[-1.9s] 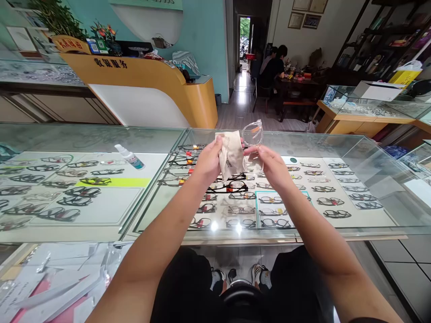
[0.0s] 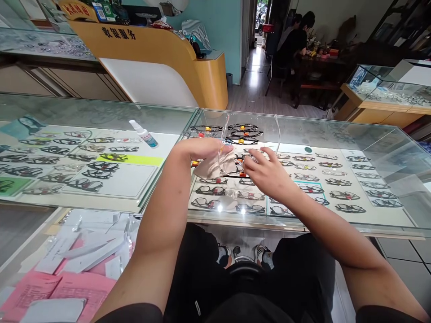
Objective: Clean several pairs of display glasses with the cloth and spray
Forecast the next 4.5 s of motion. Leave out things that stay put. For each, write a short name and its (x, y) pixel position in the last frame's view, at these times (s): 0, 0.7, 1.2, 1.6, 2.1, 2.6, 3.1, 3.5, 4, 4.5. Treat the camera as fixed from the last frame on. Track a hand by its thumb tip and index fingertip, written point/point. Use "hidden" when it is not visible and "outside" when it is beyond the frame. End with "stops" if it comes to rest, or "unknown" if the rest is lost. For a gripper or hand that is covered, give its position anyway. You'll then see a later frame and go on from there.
clear-framed eyeglasses: (244, 160) (249, 155) (264, 129) (274, 132) stops
beige cleaning cloth: hidden (223, 169) (247, 155) (258, 161) (263, 163) (265, 159) (264, 161) (264, 158) stops
right hand: (252, 169)/(245, 170) (257, 165)/(246, 164) (273, 139)/(268, 135) (272, 134)/(265, 135) stops

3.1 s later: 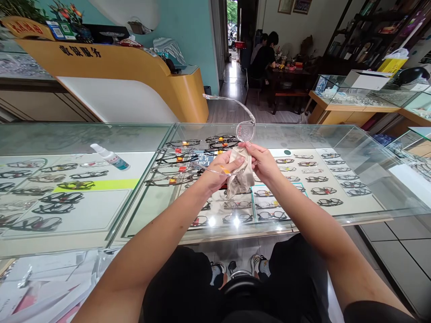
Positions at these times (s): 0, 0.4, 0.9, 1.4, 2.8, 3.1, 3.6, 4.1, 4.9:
clear-framed eyeglasses: (242, 142) (243, 141) (243, 141) (244, 141) (240, 139) (275, 115) (253, 136) (245, 142) (255, 133)
beige cleaning cloth: (240, 171) (240, 169) (237, 168) (237, 167) (229, 169) (225, 155) (227, 158) (232, 163) (244, 155)
left hand: (250, 158)/(248, 155) (251, 160)/(248, 156) (246, 153)/(244, 148) (243, 148)/(244, 152) (236, 148)/(237, 157) (223, 136)/(228, 141) (228, 137)/(227, 144) (232, 139)/(233, 147) (239, 147)/(244, 150)
right hand: (246, 141)/(238, 147) (245, 143)/(237, 148) (244, 144)/(237, 145) (245, 143)/(238, 146) (248, 145)/(239, 144) (270, 130)/(267, 129) (250, 140)/(252, 145) (243, 146)/(247, 152) (255, 137)/(256, 142)

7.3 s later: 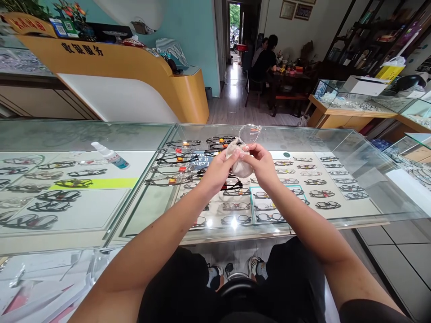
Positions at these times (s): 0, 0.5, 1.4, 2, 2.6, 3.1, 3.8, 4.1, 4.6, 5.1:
clear-framed eyeglasses: (246, 142) (249, 144) (245, 140) (245, 144) (244, 144) (252, 140) (249, 148) (247, 152) (242, 161) (243, 169)
beige cleaning cloth: (239, 161) (234, 157) (231, 152) (230, 154) (228, 153) (220, 141) (230, 148) (233, 153) (230, 150) (230, 155)
left hand: (241, 150)/(245, 150) (243, 150)/(239, 150) (233, 144)/(237, 152) (236, 146)/(231, 158) (234, 143)/(229, 157) (214, 129)/(222, 134) (230, 147)/(228, 156) (235, 155)/(230, 160) (235, 150)/(233, 152) (239, 148)/(232, 154)
right hand: (238, 155)/(246, 152) (243, 148)/(243, 154) (243, 148)/(241, 147) (244, 153)/(237, 150) (241, 153)/(235, 151) (255, 143)/(248, 142) (252, 144)/(250, 146) (248, 149)/(247, 150) (240, 159)/(243, 163) (237, 166)/(242, 170)

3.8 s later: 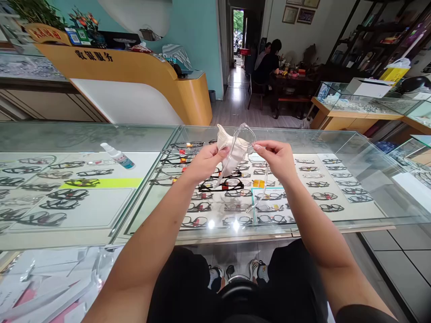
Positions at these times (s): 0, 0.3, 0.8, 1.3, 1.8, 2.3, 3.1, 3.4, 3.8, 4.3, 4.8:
clear-framed eyeglasses: (251, 149) (248, 153) (244, 162) (244, 170) (244, 170) (243, 170) (271, 132) (280, 128) (276, 130) (262, 136) (249, 145)
beige cleaning cloth: (232, 149) (234, 154) (232, 151) (232, 156) (232, 158) (233, 154) (241, 162) (266, 201) (259, 202) stops
left hand: (231, 148)/(230, 157) (236, 156)/(231, 161) (236, 151)/(235, 153) (240, 149)/(234, 155) (244, 158)/(235, 153) (244, 160)/(236, 151) (244, 159)/(242, 163) (266, 202)/(265, 199) (262, 181)/(263, 161) (245, 162)/(245, 159) (229, 153)/(226, 152)
right hand: (253, 146)/(251, 147) (249, 151)/(248, 151) (242, 160)/(244, 164) (238, 167)/(243, 170) (239, 164)/(244, 169) (239, 159)/(247, 167) (274, 130)/(272, 139) (284, 126)/(280, 132) (279, 131)/(278, 134) (266, 136)/(262, 139) (273, 136)/(273, 121)

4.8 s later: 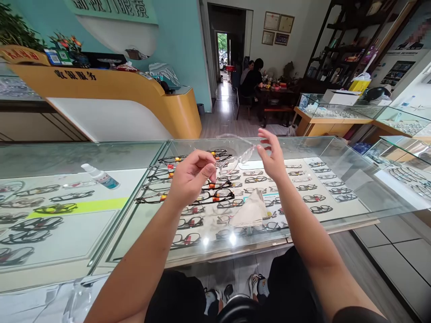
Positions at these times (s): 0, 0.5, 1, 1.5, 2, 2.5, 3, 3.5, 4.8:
clear-framed eyeglasses: (236, 156) (212, 159) (228, 151) (227, 153) (238, 77) (231, 76) (231, 75) (230, 82) (229, 73)
left hand: (216, 166)/(214, 165) (182, 145)/(183, 153) (198, 151)/(202, 153) (196, 155)/(197, 146) (224, 100)/(188, 62) (222, 104)/(185, 59) (223, 112)/(178, 58) (230, 113)/(176, 53) (213, 102)/(179, 51)
right hand: (257, 146)/(256, 133) (234, 170)/(228, 166) (258, 149)/(254, 145) (256, 150)/(251, 147) (284, 88)/(284, 60) (248, 104)/(272, 59) (250, 105)/(271, 58) (247, 110)/(255, 68) (247, 103)/(276, 49)

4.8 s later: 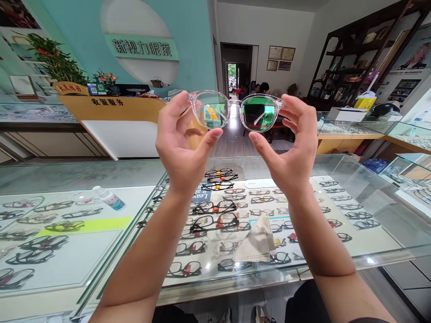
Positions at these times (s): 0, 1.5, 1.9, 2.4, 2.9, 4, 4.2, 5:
clear-framed eyeglasses: (235, 110) (237, 117) (240, 115) (237, 116) (237, 115) (234, 120) (232, 118) (232, 128)
left hand: (219, 137)/(191, 93) (230, 143)/(193, 108) (227, 140)/(201, 113) (231, 144)/(193, 110) (229, 146)/(190, 106) (235, 148)/(189, 109) (233, 144)/(189, 106) (229, 149)/(195, 108)
right hand: (253, 135)/(280, 89) (251, 137)/(268, 105) (255, 134)/(275, 100) (255, 137)/(269, 101) (252, 137)/(271, 99) (251, 137)/(266, 105) (260, 133)/(270, 104) (272, 128)/(272, 123)

